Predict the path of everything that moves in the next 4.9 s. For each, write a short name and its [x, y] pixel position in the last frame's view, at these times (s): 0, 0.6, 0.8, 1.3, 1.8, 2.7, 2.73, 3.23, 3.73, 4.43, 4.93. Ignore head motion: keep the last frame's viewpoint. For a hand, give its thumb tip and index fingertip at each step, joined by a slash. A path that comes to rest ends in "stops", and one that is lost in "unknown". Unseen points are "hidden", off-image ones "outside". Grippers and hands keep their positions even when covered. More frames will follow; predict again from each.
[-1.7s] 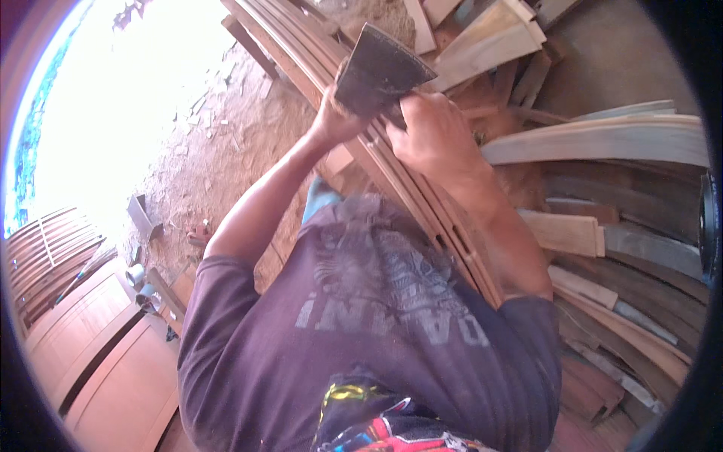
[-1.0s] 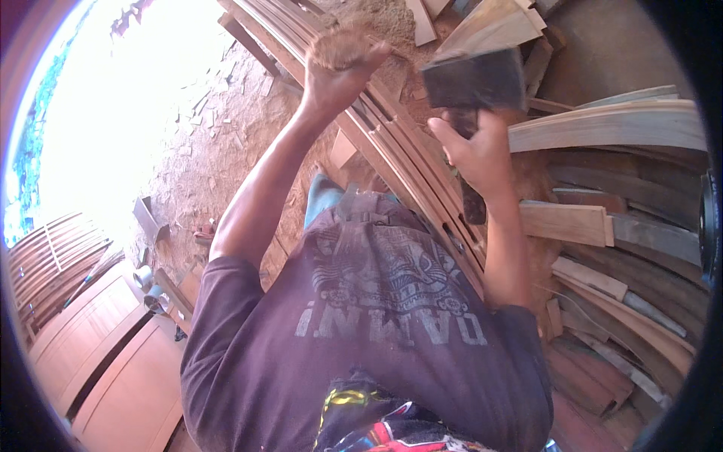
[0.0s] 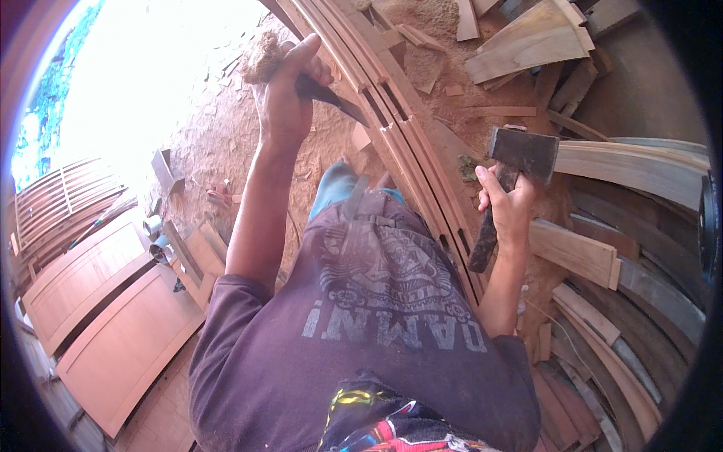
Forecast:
short-handled metal hatchet: [520, 163] [512, 167] [510, 168] [509, 170] [494, 116] [532, 38] [525, 40] [475, 20] [455, 25] [342, 71] [384, 44]
chisel with frayed wooden handle: [298, 81] [318, 86] [319, 88] [326, 81] [332, 80] [312, 75] [315, 76] [337, 76] [331, 81] [353, 85] [368, 88]
left hand: [298, 45]/[316, 47] [331, 50]/[323, 68] [336, 52]/[327, 72] [348, 53]/[343, 74] [368, 58]/[363, 76] [347, 52]/[342, 71] [350, 53]/[344, 71] [371, 60]/[366, 73] [360, 65]/[360, 75] [377, 68]/[369, 63] [403, 77]/[397, 60]
right hand: [481, 167]/[488, 175] [476, 172]/[483, 180] [474, 175]/[482, 182] [471, 178]/[480, 185] [453, 138]/[466, 137] [470, 74]/[484, 58] [467, 79]/[480, 67] [423, 68]/[439, 54] [429, 77]/[443, 61] [381, 111]/[396, 98] [409, 89]/[426, 81]

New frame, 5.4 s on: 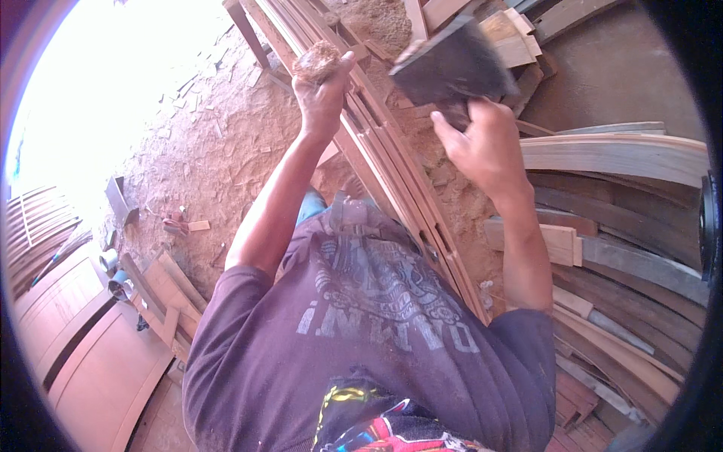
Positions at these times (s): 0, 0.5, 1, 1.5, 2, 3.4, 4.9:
short-handled metal hatchet: [454, 72] [486, 134] [467, 123] [369, 71] [419, 69] [440, 18] [365, 79]
chisel with frayed wooden handle: [322, 68] [309, 91] [316, 87] [330, 82] [343, 78] [344, 56] hidden
left hand: [346, 57]/[344, 66] [320, 59]/[312, 79] [344, 67]/[338, 87] [378, 91]/[375, 72] [375, 69]/[372, 65] [369, 55]/[365, 53] [383, 96]/[377, 81]
right hand: [440, 117]/[452, 109] [457, 158]/[464, 153] [442, 152]/[450, 145] [397, 113]/[414, 109] [427, 114]/[439, 104] [381, 53]/[400, 36] [396, 116]/[409, 115]

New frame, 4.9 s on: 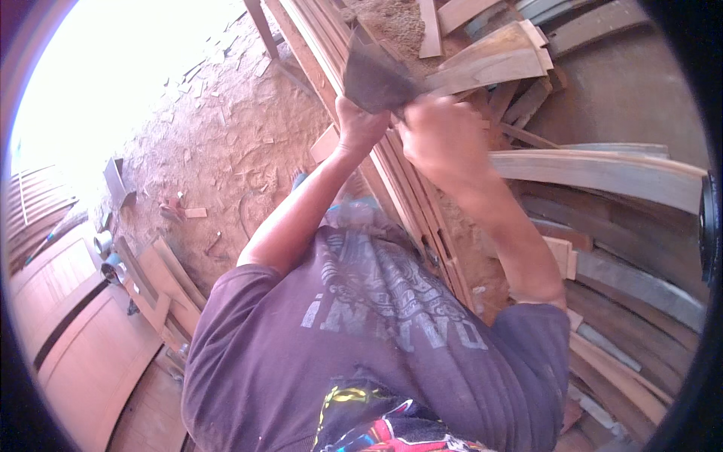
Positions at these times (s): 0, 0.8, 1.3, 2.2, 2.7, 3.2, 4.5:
short-handled metal hatchet: [378, 79] [373, 92] [517, 157] [490, 176] [480, 174] [477, 175] [479, 122]
chisel with frayed wooden handle: hidden hidden [320, 69] [343, 67] [338, 66] [337, 66] [344, 79]
left hand: [394, 97]/[388, 81] [380, 96]/[381, 85] [308, 28]/[316, 54] [368, 45]/[360, 66] [363, 45]/[355, 64] [366, 46]/[356, 65] [376, 61]/[369, 80]
right hand: [408, 119]/[421, 118] [397, 126]/[418, 121] [482, 170]/[488, 174] [461, 188]/[467, 193] [452, 188]/[457, 193] [449, 190]/[456, 194] [456, 143]/[462, 140]

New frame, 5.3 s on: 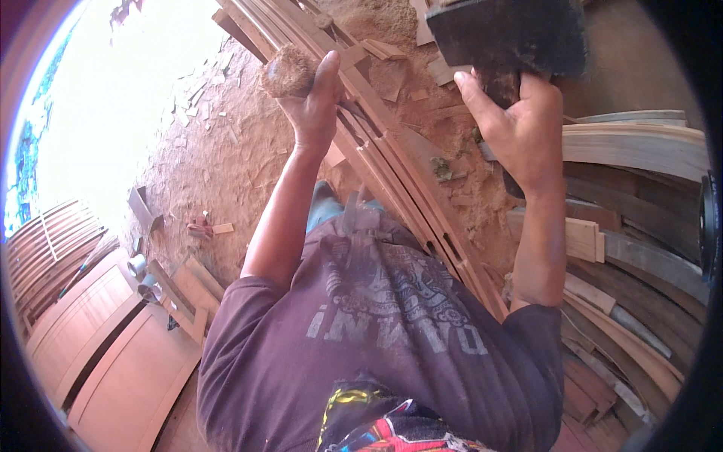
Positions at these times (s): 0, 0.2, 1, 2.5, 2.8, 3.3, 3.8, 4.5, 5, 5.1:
short-handled metal hatchet: [506, 43] [486, 59] [365, 48] [403, 67] [419, 43] [380, 56] [374, 69] [476, 113] [477, 184] [478, 183]
chisel with frayed wooden handle: [299, 79] [309, 82] [346, 92] [327, 112] [354, 93] [362, 97] [363, 91] [365, 84] [318, 73] [325, 85]
left hand: [332, 58]/[319, 70] [345, 62]/[333, 75] [374, 82]/[365, 68] [364, 94]/[351, 87] [381, 87]/[366, 72] [395, 81]/[382, 67] [390, 86]/[388, 77] [395, 100]/[390, 93] [353, 52]/[338, 65] [362, 67]/[349, 79]
right hand: [462, 78]/[472, 69] [450, 98]/[459, 85] [384, 106]/[407, 96] [411, 128]/[421, 115] [411, 97]/[423, 89] [407, 97]/[421, 95] [404, 110]/[420, 103] [455, 151]/[466, 144] [454, 206]/[461, 209] [455, 206]/[460, 199]

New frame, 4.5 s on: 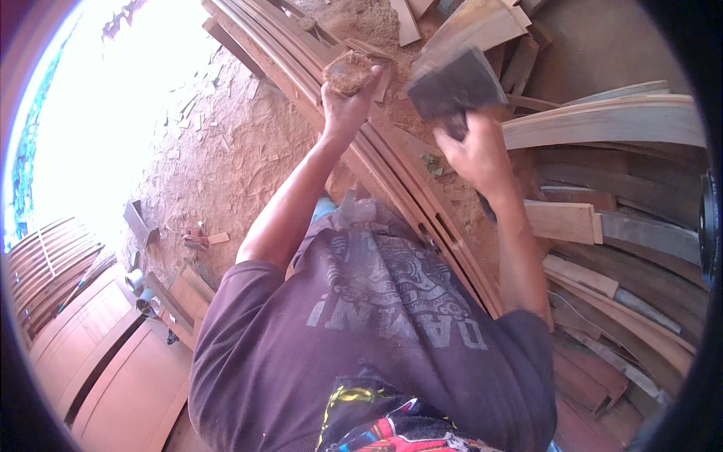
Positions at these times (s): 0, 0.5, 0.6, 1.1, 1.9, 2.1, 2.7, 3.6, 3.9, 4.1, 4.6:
short-handled metal hatchet: [455, 93] [465, 168] [466, 166] [473, 110] [370, 62] [462, 72] [476, 139] [356, 65] [478, 66] [484, 118] [477, 137]
chisel with frayed wooden handle: [349, 76] [303, 63] [310, 74] [341, 90] [324, 59] [320, 51] [303, 85] [315, 87] [319, 87] [307, 90] [299, 91]
left hand: [378, 89]/[373, 83] [335, 42]/[322, 56] [344, 55]/[332, 68] [375, 73]/[361, 86] [381, 82]/[383, 72] [366, 52]/[366, 59] [334, 62]/[326, 80] [357, 80]/[350, 68] [349, 73]/[339, 93] [341, 63]/[331, 86] [320, 66]/[318, 80]
right hand: [438, 130]/[449, 123] [444, 191]/[451, 194] [445, 190]/[449, 184] [446, 138]/[453, 133] [395, 112]/[411, 107] [438, 117]/[452, 115] [453, 166]/[459, 166] [392, 102]/[405, 97] [441, 95]/[449, 88] [453, 137]/[460, 136] [448, 157]/[452, 156]

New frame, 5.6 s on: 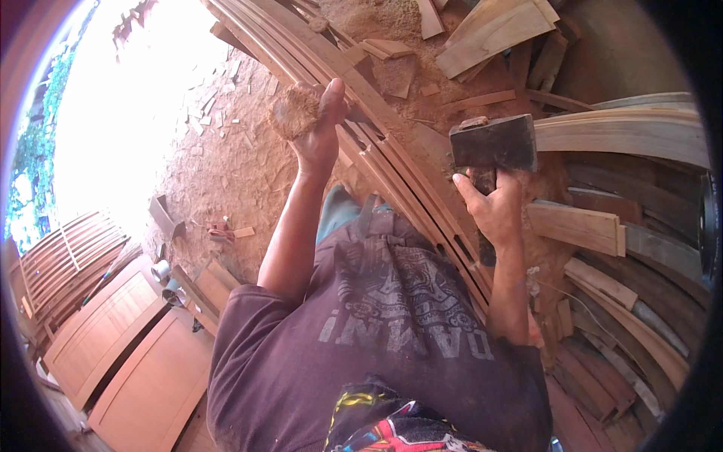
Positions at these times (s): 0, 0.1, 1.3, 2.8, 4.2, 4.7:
short-handled metal hatchet: [491, 151] [490, 151] [344, 57] [364, 44] [480, 105] [404, 70]
chisel with frayed wooden handle: [303, 113] [303, 115] [336, 95] [356, 86] [313, 74] [331, 114]
left hand: [332, 85]/[327, 102] [331, 84]/[326, 101] [371, 69]/[356, 57] [382, 75]/[371, 65] [356, 50]/[347, 68] [374, 91]/[363, 86]
right hand: [460, 173]/[468, 175] [458, 173]/[467, 173] [378, 96]/[401, 83] [396, 96]/[411, 87] [463, 142]/[468, 129] [403, 125]/[411, 114]

